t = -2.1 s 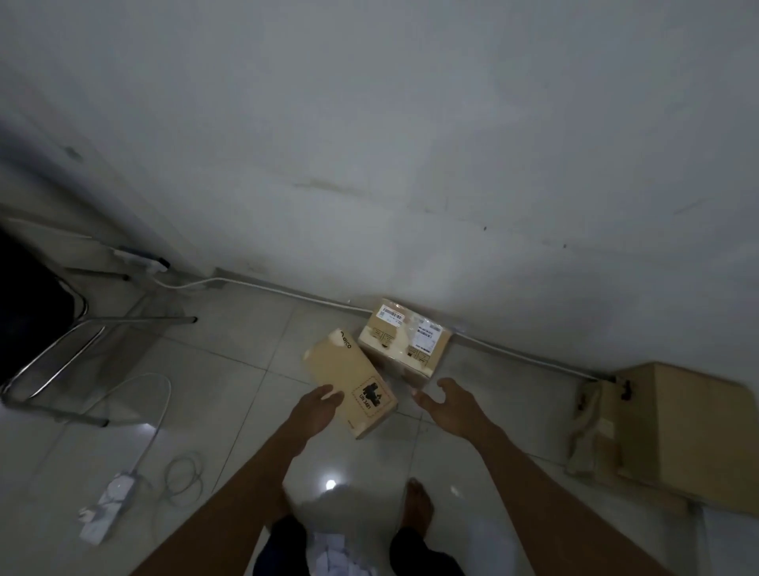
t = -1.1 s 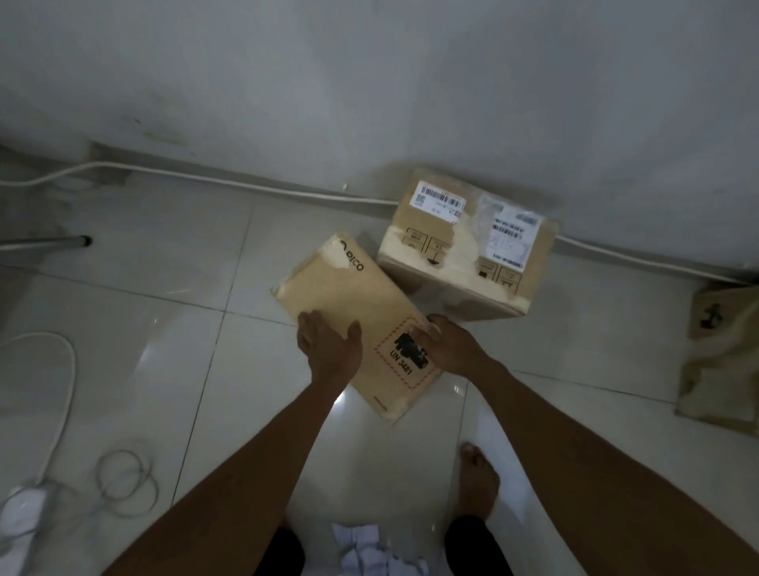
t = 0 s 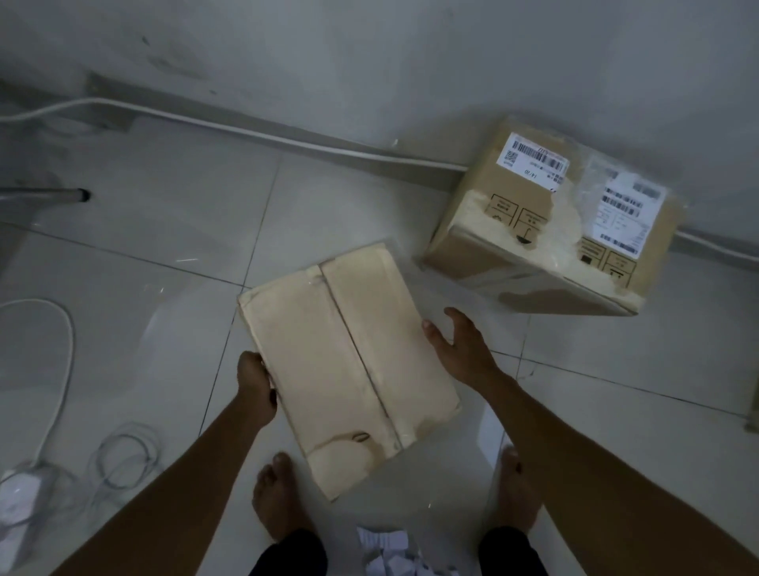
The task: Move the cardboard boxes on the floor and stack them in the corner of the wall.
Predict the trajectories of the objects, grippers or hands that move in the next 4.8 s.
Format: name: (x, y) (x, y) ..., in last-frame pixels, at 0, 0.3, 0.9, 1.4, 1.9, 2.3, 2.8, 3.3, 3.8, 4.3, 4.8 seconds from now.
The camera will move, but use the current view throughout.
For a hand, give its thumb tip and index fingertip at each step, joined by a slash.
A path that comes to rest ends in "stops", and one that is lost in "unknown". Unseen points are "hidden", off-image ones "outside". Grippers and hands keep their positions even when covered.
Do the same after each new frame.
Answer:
pale-topped cardboard box: (350, 366) (340, 351) (340, 352) (360, 432) outside hidden hidden hidden hidden hidden hidden
left hand: (262, 362)/(266, 363) (255, 318)/(272, 326) (250, 320)/(276, 336) (229, 362)/(280, 380) outside unknown
right hand: (424, 321)/(445, 309) (423, 311)/(442, 303) (406, 325)/(408, 324) (462, 385)/(453, 380) unknown

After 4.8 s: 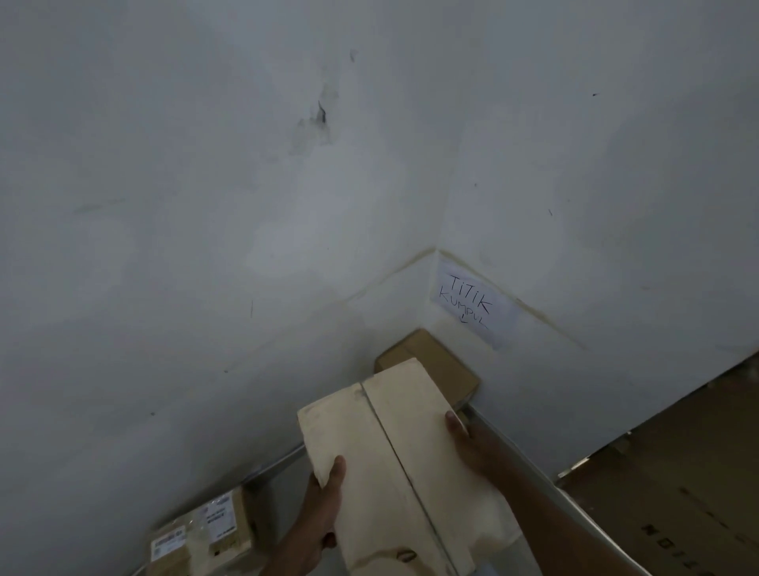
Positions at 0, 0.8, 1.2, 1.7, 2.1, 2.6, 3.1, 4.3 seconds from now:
pale-topped cardboard box: (406, 470) (430, 428) (432, 427) (426, 413) (423, 407) (432, 391) (429, 385) (429, 350)
left hand: (341, 455)/(337, 464) (405, 381)/(399, 389) (405, 366)/(399, 373) (401, 361)/(396, 367) (400, 362)/(394, 368) (407, 347)/(400, 356) (404, 354)/(393, 367) (348, 435)/(348, 458)
right hand: (446, 410)/(448, 441) (464, 338)/(467, 358) (457, 347)/(465, 354) (448, 351)/(459, 351) (453, 362)/(476, 358) (463, 361)/(489, 370) (466, 354)/(495, 360) (426, 379)/(440, 374)

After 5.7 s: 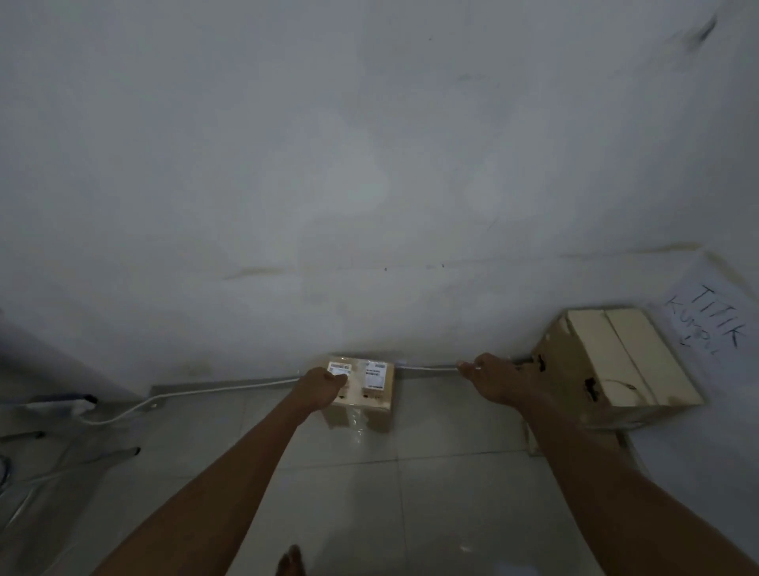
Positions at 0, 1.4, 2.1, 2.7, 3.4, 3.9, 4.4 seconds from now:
taped brown box with shipping labels: (359, 391) (363, 391) (359, 427) (353, 484) (352, 496) stops
left hand: (344, 374)/(341, 388) (324, 364)/(319, 371) (317, 374)/(321, 386) (312, 440)/(312, 463) (325, 440)/(326, 446) (322, 449)/(323, 453) (322, 450)/(322, 455)
right hand: (459, 363)/(476, 373) (382, 367)/(402, 363) (367, 416)/(388, 387) (374, 459)/(392, 463) (380, 452)/(377, 458) (378, 449)/(378, 464) (384, 453)/(382, 470)

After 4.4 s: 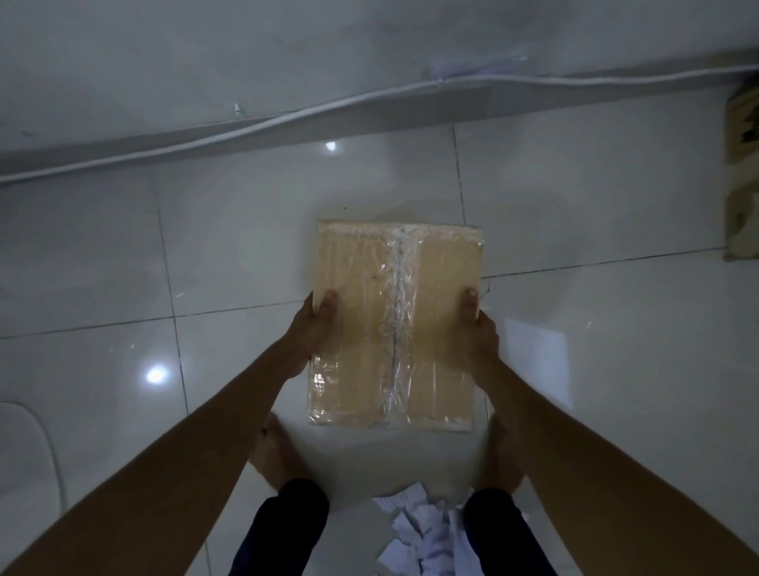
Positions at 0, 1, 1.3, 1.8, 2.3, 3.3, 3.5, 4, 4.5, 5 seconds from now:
taped brown box with shipping labels: (395, 325) (543, 524) hidden hidden hidden hidden hidden hidden hidden hidden

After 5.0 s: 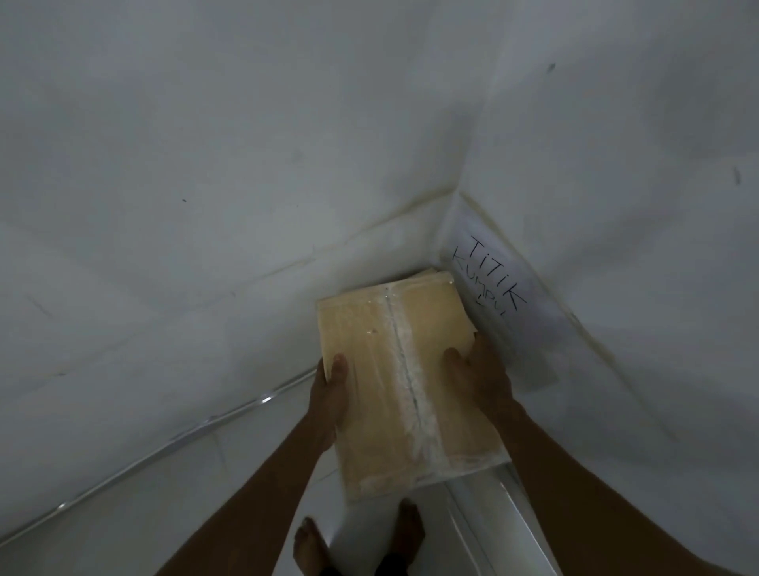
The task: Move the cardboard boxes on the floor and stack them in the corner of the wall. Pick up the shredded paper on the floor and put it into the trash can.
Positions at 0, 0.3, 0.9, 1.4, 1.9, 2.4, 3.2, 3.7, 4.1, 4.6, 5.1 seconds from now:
taped brown box with shipping labels: (407, 384) (408, 375) (433, 332) (433, 329) (434, 319) (434, 319) (434, 319) hidden hidden hidden hidden
left hand: (339, 355)/(337, 354) (347, 349)/(346, 347) (374, 311)/(361, 317) (369, 317)/(351, 320) (288, 386)/(282, 384) (195, 573)/(200, 561) outside outside outside outside outside
right hand: (446, 350)/(474, 336) (437, 336)/(469, 316) (500, 339)/(523, 382) (493, 345)/(539, 369) (377, 371)/(396, 339) (294, 508)/(321, 449) outside outside outside outside outside

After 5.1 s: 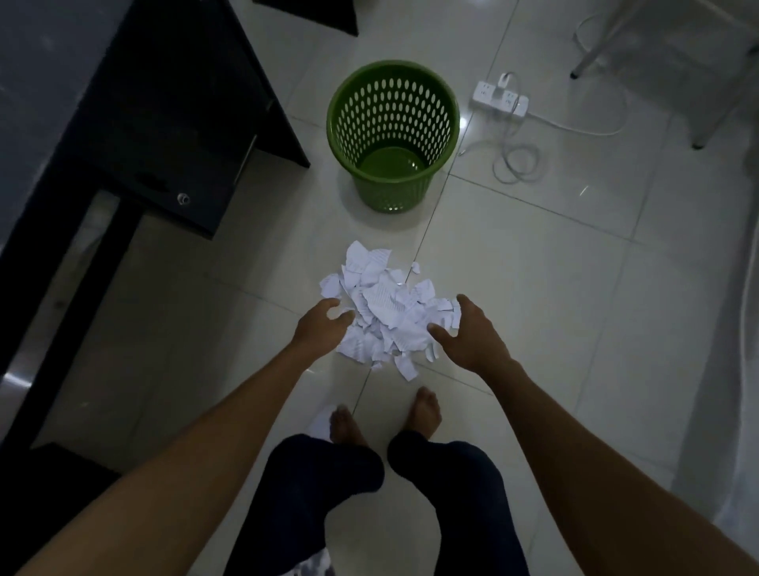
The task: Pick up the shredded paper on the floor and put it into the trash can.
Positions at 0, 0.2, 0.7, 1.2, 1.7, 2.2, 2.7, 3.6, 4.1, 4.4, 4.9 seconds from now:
bunch of torn white paper: (387, 311) (387, 311) (387, 311) (390, 304) (391, 293) (391, 290) (390, 290) (390, 278) (392, 289) (390, 291) (389, 276)
left hand: (351, 309)/(339, 298) (363, 317)/(349, 302) (383, 331)/(375, 320) (386, 319)/(382, 282) (389, 313)/(388, 267) (390, 312)/(388, 267) (388, 304)/(389, 266) (376, 267)/(369, 253) (384, 284)/(385, 285) (373, 289)/(381, 288) (376, 273)/(379, 272)
right hand: (431, 326)/(460, 300) (423, 321)/(454, 289) (401, 338)/(420, 296) (395, 319)/(408, 277) (390, 308)/(404, 264) (390, 305)/(404, 263) (389, 306)/(404, 263) (401, 282)/(402, 262) (396, 284)/(394, 267) (398, 289)/(398, 292) (400, 269)/(397, 270)

